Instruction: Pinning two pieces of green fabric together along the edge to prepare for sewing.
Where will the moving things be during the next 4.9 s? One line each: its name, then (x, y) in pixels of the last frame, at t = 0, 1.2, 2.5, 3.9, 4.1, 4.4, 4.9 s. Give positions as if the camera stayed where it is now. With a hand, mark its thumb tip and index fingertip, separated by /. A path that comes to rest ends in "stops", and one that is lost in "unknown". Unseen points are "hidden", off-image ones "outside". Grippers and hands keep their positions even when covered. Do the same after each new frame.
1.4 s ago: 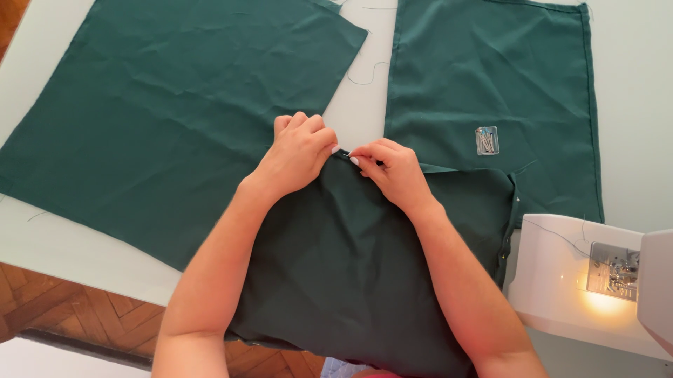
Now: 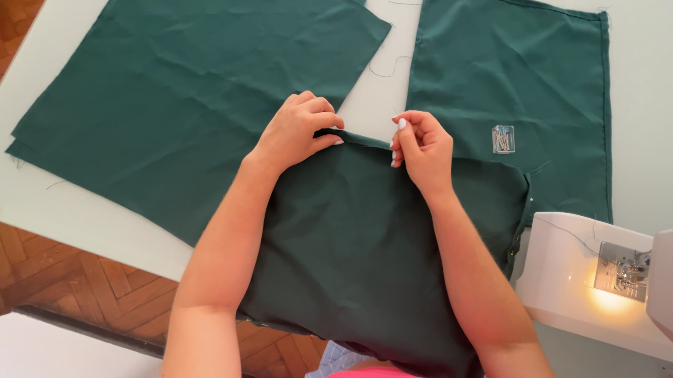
sewing pin: hidden (437, 138) (437, 138) (377, 131) (379, 134) (382, 137) (372, 141)
left hand: (337, 137)/(336, 128) (326, 134)/(326, 133) (379, 180)/(371, 148) (371, 152)/(364, 145) (362, 147)/(354, 144) (354, 141)/(345, 130) (355, 137)/(344, 136)
right hand: (403, 122)/(394, 122) (373, 144)/(368, 139) (398, 171)/(379, 152) (391, 132)/(394, 134) (391, 136)/(395, 138) (389, 141)/(394, 143) (384, 144)/(389, 146)

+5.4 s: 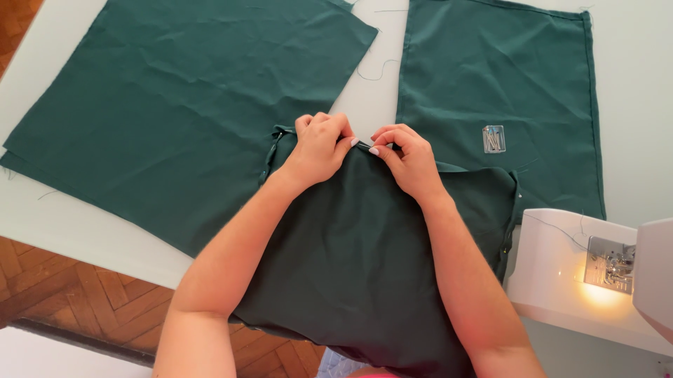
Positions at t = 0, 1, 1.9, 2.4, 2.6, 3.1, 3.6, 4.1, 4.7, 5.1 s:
green fabric piece with pinned edges: (366, 256) (365, 259) (349, 307) (330, 317) (342, 269) (345, 246) (338, 243) (340, 247) (338, 248) (338, 256)
left hand: (352, 139)/(345, 142) (352, 145)/(345, 130) (309, 194)/(304, 192) (229, 232)/(247, 216) (293, 147)/(289, 145) (348, 135)/(348, 127) (363, 148)/(361, 135) (360, 143)/(358, 142) (358, 141)/(356, 140) (350, 139)/(349, 155)
right hand: (375, 145)/(378, 147) (376, 143)/(377, 142) (466, 297)/(471, 299) (536, 303)/(538, 306) (529, 231)/(514, 234) (497, 196)/(502, 192) (429, 163)/(422, 145) (434, 180)/(418, 173) (413, 163)/(414, 159) (418, 178)/(412, 177)

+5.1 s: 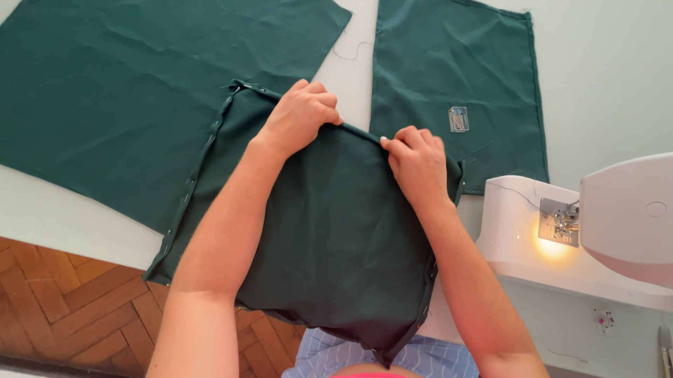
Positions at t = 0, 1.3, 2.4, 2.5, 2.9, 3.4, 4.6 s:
sewing pin: hidden hidden (473, 98) (477, 97) (470, 102) (467, 106) (396, 122)
left hand: (328, 109)/(327, 125) (374, 170)/(374, 140) (374, 169)/(375, 138) (374, 169)/(375, 138) (372, 168)/(375, 136) (371, 168)/(375, 136) (346, 137)/(335, 125)
right hand: (392, 148)/(387, 146) (468, 132)/(467, 123) (476, 104)/(478, 108) (480, 101)/(481, 107) (477, 106)/(473, 103) (472, 110)/(473, 102) (403, 127)/(404, 125)

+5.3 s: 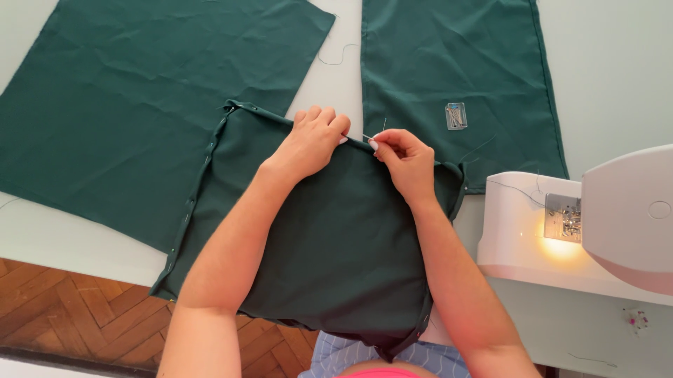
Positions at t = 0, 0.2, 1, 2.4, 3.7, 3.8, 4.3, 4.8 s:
sewing pin: (367, 138) (360, 145) (359, 149) (363, 144) hidden hidden hidden hidden
left hand: (339, 136)/(337, 136) (343, 141)/(335, 137) (352, 141)/(340, 150) (345, 141)/(340, 124) (350, 139)/(351, 137) (347, 143)/(341, 142) (350, 145)/(340, 138) (352, 143)/(353, 122)
right hand: (373, 143)/(376, 137) (368, 147)/(370, 144) (364, 156)/(368, 154) (375, 146)/(371, 144) (431, 165)/(430, 157) (428, 167)/(429, 162) (453, 167)/(455, 163) (433, 169)/(453, 173)

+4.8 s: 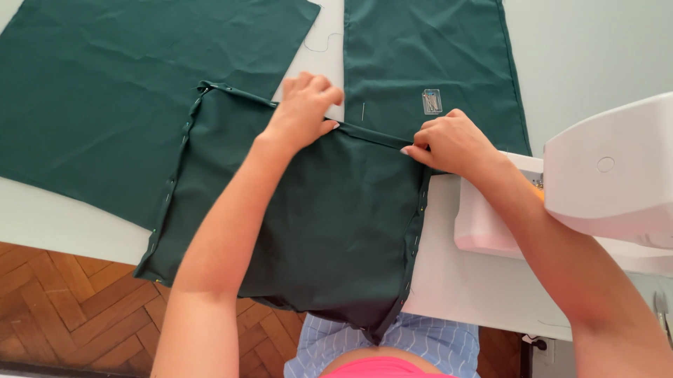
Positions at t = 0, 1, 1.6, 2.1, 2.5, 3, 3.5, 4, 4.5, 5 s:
sewing pin: (364, 111) (364, 111) (364, 111) (364, 111) (364, 111) (381, 90) (394, 128) (388, 133) (382, 135) (381, 133)
left hand: (334, 126)/(335, 104) (349, 122)/(351, 121) (347, 127)/(348, 135) (381, 161)/(389, 137) (381, 163)/(391, 136) (375, 162)/(390, 136) (389, 152)/(362, 123) (361, 134)/(360, 112) (362, 131)/(358, 127) (366, 129)/(363, 133)
right hand: (410, 148)/(429, 153) (413, 140)/(410, 134) (415, 145)/(415, 146) (416, 152)/(415, 155) (364, 102)/(368, 102) (392, 75)/(399, 73) (402, 124)/(409, 115) (394, 140)/(406, 115) (389, 141)/(399, 116) (388, 140)/(396, 120)

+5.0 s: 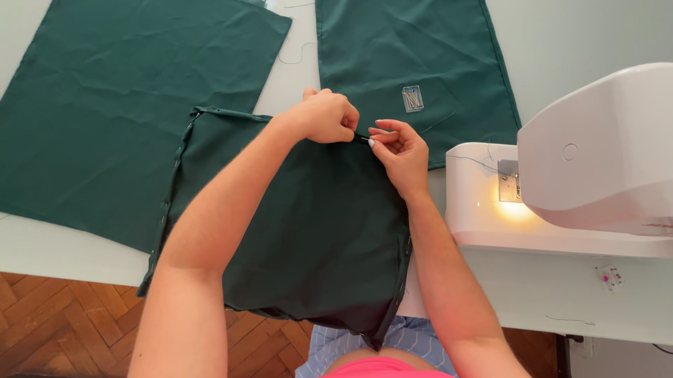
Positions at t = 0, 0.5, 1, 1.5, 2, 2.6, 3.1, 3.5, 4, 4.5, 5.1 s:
green fabric piece with pinned edges: (291, 226) (293, 225) (294, 225) (292, 226) (290, 226) (290, 229) (288, 228) (284, 233) (269, 255) (293, 239) (208, 265)
sewing pin: (363, 138) (364, 136) (360, 141) (360, 141) (352, 142) (349, 149) (346, 146) hidden hidden hidden hidden
left hand: (349, 135)/(346, 139) (351, 134)/(349, 128) (348, 139)/(348, 115) (352, 137)/(350, 123) (339, 139)/(334, 124) (339, 146)/(336, 133) (338, 147)/(334, 134) (305, 140)/(306, 124) (267, 165)/(266, 145) (256, 161)/(257, 142) (58, 169)/(67, 153)
right hand: (371, 144)/(377, 122) (368, 141)/(373, 126) (364, 143)/(371, 130) (361, 145)/(369, 130) (358, 141)/(354, 137) (358, 148)/(351, 143) (351, 145)/(357, 148) (398, 125)/(384, 114) (336, 143)/(324, 132) (416, 178)/(431, 145) (458, 234)/(444, 217)

